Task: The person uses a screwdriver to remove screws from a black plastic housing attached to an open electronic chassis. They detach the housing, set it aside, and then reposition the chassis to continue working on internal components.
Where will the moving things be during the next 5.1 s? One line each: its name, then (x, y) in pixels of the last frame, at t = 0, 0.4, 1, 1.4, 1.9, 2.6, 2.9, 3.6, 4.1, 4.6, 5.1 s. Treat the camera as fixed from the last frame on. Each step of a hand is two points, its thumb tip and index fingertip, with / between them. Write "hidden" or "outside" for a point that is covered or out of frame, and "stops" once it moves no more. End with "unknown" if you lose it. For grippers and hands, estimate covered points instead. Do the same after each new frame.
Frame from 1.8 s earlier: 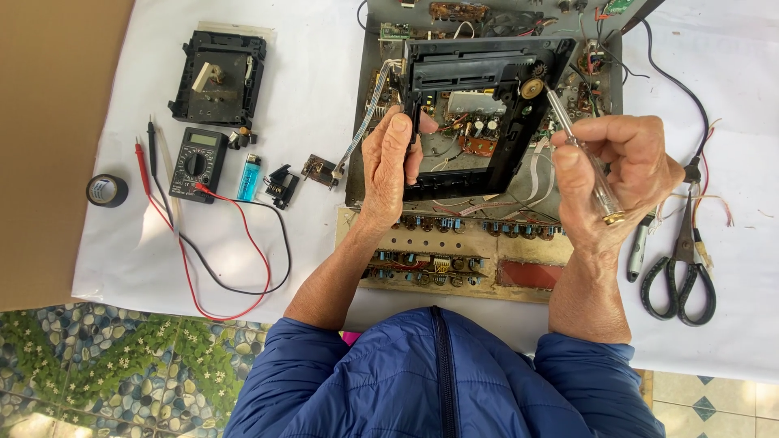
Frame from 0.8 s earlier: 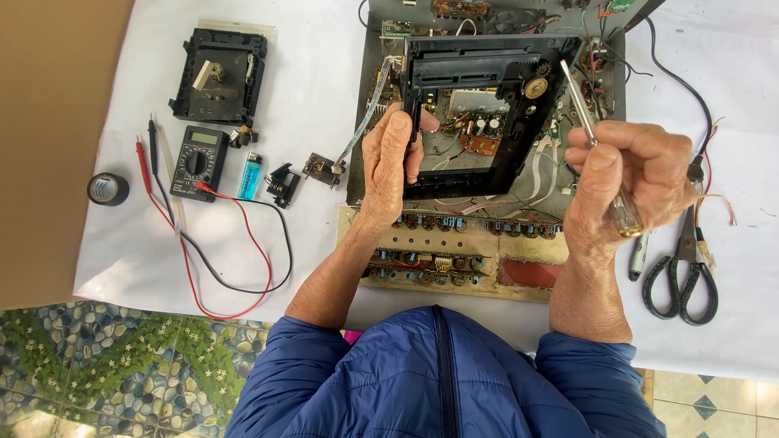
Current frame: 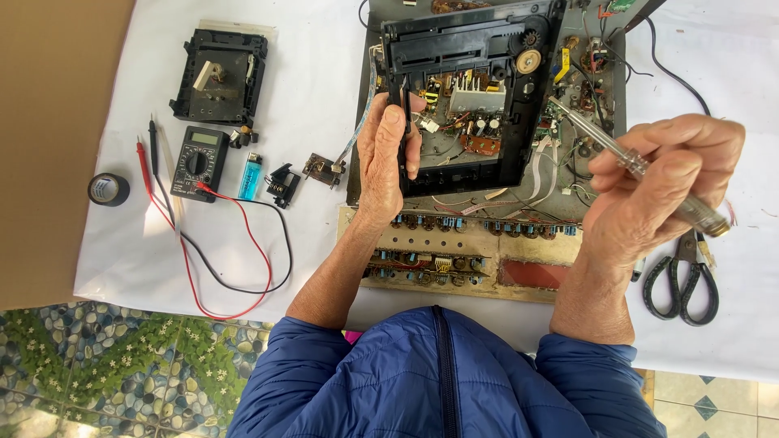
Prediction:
black plastic frame with gear: (467, 103) (476, 100) (489, 107) (510, 116) (518, 119) (520, 124) (520, 124) (522, 124) stops
clear-handled screwdriver: (635, 164) (598, 131) (600, 149) (527, 154) (508, 156) (516, 151) (519, 158) (534, 171) stops
left hand: (394, 112)/(422, 110) (404, 100)/(433, 105) (418, 101)/(439, 104) (428, 114)/(449, 126) (427, 123)/(453, 124) (430, 117)/(457, 130) (433, 118)/(457, 131) (436, 124)/(455, 140) (436, 127)/(453, 142) (443, 129)/(459, 145) (445, 130)/(461, 145)
right hand: (686, 150)/(661, 132) (598, 141)/(606, 113) (607, 144)/(615, 128) (509, 180)/(529, 154) (494, 171)/(509, 151) (508, 163)/(523, 151) (507, 167)/(525, 155) (524, 187)/(557, 171) (523, 181)/(553, 172) (520, 176)/(543, 168) (524, 177)/(546, 165)

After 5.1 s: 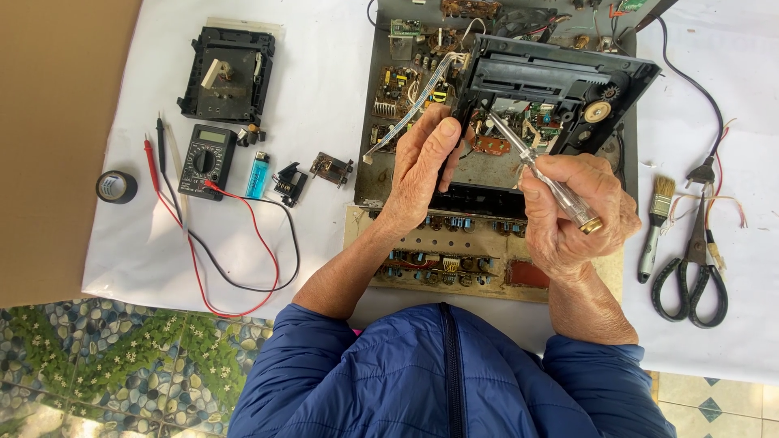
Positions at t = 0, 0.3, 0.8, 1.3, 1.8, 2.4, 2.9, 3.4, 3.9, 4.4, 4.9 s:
black plastic frame with gear: (533, 127) (535, 125) (535, 126) (535, 125) (535, 125) (535, 126) (534, 127) (531, 123) (529, 121) (525, 117) (520, 113)
clear-handled screwdriver: (539, 169) (542, 170) (544, 172) (540, 173) (541, 174) (544, 180) (525, 175) (509, 189) (502, 196) (485, 200) (473, 204)
left hand: (450, 128)/(466, 143) (451, 127)/(466, 141) (451, 128)/(461, 143) (450, 129)/(462, 144) (451, 130)/(464, 144) (445, 125)/(466, 140) (445, 123)/(469, 135) (438, 121)/(464, 134) (429, 120)/(466, 131) (420, 118)/(460, 124) (421, 118)/(447, 115)
right hand: (530, 176)/(552, 164) (534, 175)/(555, 165) (538, 177)/(558, 170) (533, 177)/(554, 174) (533, 177)/(550, 173) (533, 187)/(555, 181) (506, 190)/(529, 179) (492, 204)/(508, 193) (490, 210)/(502, 196) (472, 215)/(477, 202) (462, 218)/(463, 205)

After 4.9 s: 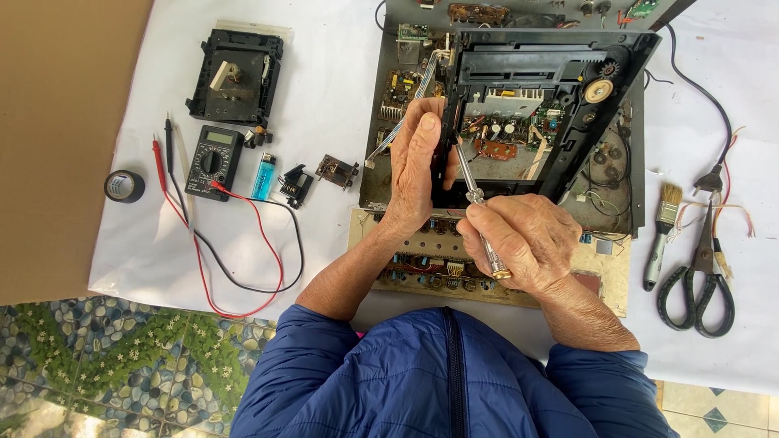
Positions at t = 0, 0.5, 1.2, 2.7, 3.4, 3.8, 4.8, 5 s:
black plastic frame with gear: (526, 118) (523, 117) (526, 119) (502, 103) (499, 105) (488, 101) (482, 100) (482, 95)
clear-handled screwdriver: (478, 208) (483, 215) (478, 217) (468, 226) (463, 229) (466, 230) (589, 227) (593, 219)
left hand: (428, 122)/(453, 119) (425, 121)/(450, 119) (426, 119)/(452, 117) (410, 113)/(441, 109) (405, 111)/(441, 112) (400, 110)/(440, 110) (396, 117)/(432, 113) (396, 109)/(435, 111)
right hand: (467, 222)/(469, 209) (474, 227)/(478, 216) (466, 229)/(470, 217) (459, 241)/(457, 225) (456, 241)/(451, 227) (460, 243)/(464, 230) (597, 249)/(617, 220) (587, 231)/(593, 218)

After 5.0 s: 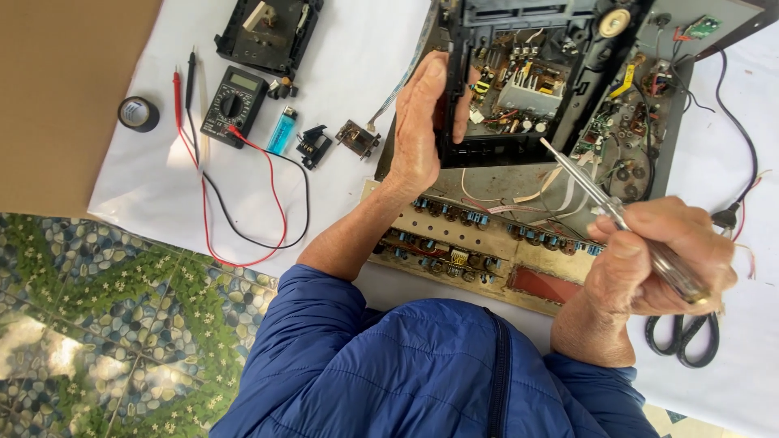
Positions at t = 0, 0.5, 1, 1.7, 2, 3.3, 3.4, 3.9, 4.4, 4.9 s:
black plastic frame with gear: (526, 71) (535, 55) (576, 43) (577, 39) (576, 39) (557, 38) (552, 36) (558, 41) (581, 60) (589, 64)
clear-handled screwdriver: (622, 219) (551, 200) (530, 216) (551, 222) (554, 225) (656, 209) (657, 213) (639, 199) (632, 199) (621, 197)
left hand: (432, 73)/(472, 82) (448, 62)/(485, 74) (472, 60)/(509, 59) (469, 52)/(506, 57) (470, 50)/(509, 54) (452, 34)/(497, 48) (449, 32)/(495, 45) (455, 29)/(499, 45) (472, 36)/(510, 59) (477, 37)/(511, 60)
right hand: (615, 230)/(620, 218) (531, 213)/(549, 195) (495, 241)/(520, 225) (530, 229)/(551, 226) (535, 233)/(554, 229) (621, 223)/(663, 204) (627, 226)/(685, 211) (618, 201)/(632, 186) (610, 196)/(619, 185) (598, 196)/(610, 185)

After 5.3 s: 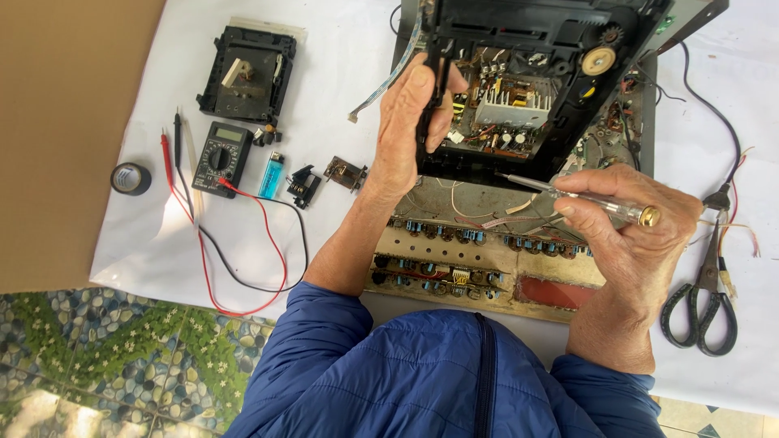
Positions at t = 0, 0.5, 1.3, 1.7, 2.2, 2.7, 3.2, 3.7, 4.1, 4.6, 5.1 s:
black plastic frame with gear: (519, 88) (500, 93) (285, 46) (310, 69) (339, 81) (338, 82) (332, 86) stops
clear-handled screwdriver: (576, 196) (591, 190) (634, 184) (630, 185) (617, 187) (573, 181) (500, 190) (514, 201) (538, 184) (540, 182) (536, 187)
black disc tray with metal plate: (250, 72) (250, 72) (250, 72) (250, 72) (250, 72) (250, 72) (250, 72) (250, 72) (250, 72) (239, 66) (213, 67)
left hand: (428, 79)/(465, 89) (446, 92)/(448, 72) (232, 16)/(236, 14) (277, 56)/(272, 68) (294, 74)/(298, 83) (296, 78)/(290, 82) (450, 157)/(484, 159) (398, 129)/(414, 122) (196, 73)/(187, 67) (194, 101)/(202, 97) (202, 62)/(191, 64)
right hand: (554, 190)/(566, 179) (577, 184)/(587, 170) (659, 197)/(654, 170) (649, 190)/(642, 167) (613, 185)/(617, 169) (550, 190)/(565, 175) (483, 210)/(492, 199) (506, 234)/(513, 210) (531, 223)/(530, 192) stops

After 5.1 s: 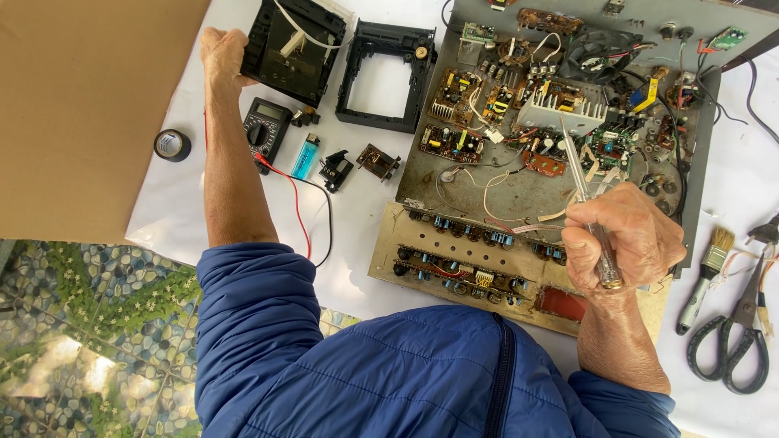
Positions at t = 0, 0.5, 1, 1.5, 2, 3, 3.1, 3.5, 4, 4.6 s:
clear-handled screwdriver: (587, 203) (583, 205) (584, 204) (625, 197) (612, 173) (600, 165) (598, 166) (599, 167) (564, 178) (572, 181)
black disc tray with metal plate: (292, 49) (299, 51) (268, 37) (420, 91) (532, 131) (542, 160) (540, 163) stops
left hand: (250, 42)/(240, 43) (273, 32)/(258, 27) (248, 26)/(239, 8) unknown
right hand: (576, 234)/(574, 207) (571, 233)/(573, 208) (568, 226)/(572, 207) (660, 213)/(643, 167) (590, 149)/(586, 161) (590, 164)/(602, 188) (589, 165)/(599, 189) (587, 164)/(592, 184) (549, 185)/(534, 160) (556, 187)/(549, 177)

